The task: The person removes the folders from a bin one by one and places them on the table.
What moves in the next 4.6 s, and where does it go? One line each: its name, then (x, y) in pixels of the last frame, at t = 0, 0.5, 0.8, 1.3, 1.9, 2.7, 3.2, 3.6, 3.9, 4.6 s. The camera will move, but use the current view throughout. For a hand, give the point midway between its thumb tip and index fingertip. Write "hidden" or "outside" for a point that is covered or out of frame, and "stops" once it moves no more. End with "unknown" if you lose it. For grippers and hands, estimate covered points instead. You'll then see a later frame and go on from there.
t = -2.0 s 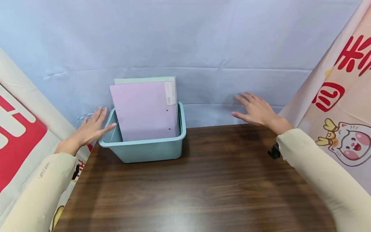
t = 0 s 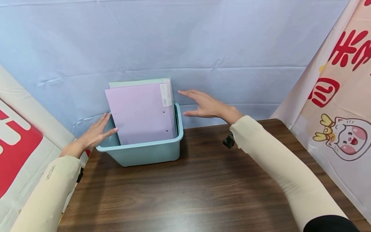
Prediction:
purple folder: (142, 116) (142, 116) (142, 116) (142, 117) (140, 118) (145, 118) (148, 117) (148, 112) (149, 109) (150, 102)
right hand: (185, 103) (176, 100) (173, 100) (168, 100) (161, 104) (163, 104) (167, 101) (170, 96) (173, 93) (178, 86)

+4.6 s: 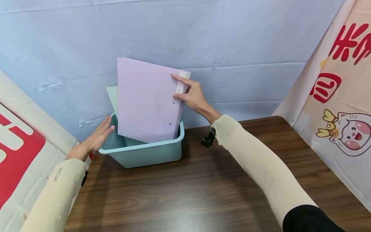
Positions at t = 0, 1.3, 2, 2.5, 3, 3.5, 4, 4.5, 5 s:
purple folder: (151, 103) (161, 79) (173, 68) (186, 70) (198, 75) (211, 81) (228, 89) (238, 98) (244, 109)
right hand: (177, 86) (199, 68) (216, 60) (230, 62) (241, 66) (254, 68) (271, 70) (278, 74) (280, 83)

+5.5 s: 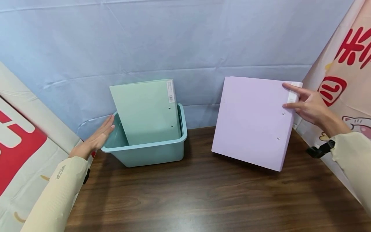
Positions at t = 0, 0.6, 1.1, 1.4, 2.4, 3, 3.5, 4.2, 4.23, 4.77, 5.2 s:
purple folder: (255, 122) (262, 131) (264, 135) (266, 137) (271, 144) (270, 146) (269, 148) (269, 149) stops
right hand: (287, 94) (289, 101) (288, 107) (287, 110) (282, 119) (278, 122) (277, 125) (276, 127) (276, 126) (269, 122) (265, 120)

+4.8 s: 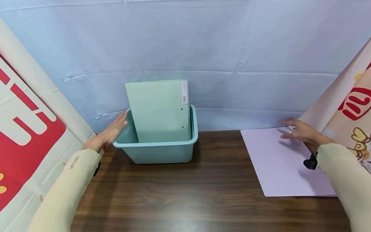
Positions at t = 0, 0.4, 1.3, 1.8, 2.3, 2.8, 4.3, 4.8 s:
right hand: (285, 130) (281, 128) (265, 122) (254, 116) (242, 113) (228, 109) (192, 100) (184, 100)

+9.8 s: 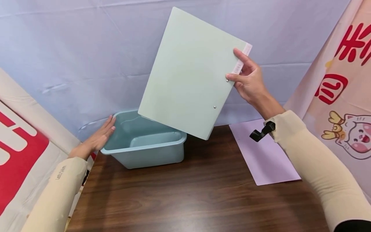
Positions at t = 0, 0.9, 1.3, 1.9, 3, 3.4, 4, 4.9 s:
mint green folder: (193, 75) (219, 105) (223, 116) (221, 133) (214, 149) (212, 151) (212, 153) (212, 157)
left hand: (120, 122) (119, 124) (116, 125) (112, 126) (112, 125) unknown
right hand: (234, 63) (254, 83) (255, 92) (248, 108) (231, 123) (228, 126) (225, 128) (225, 132)

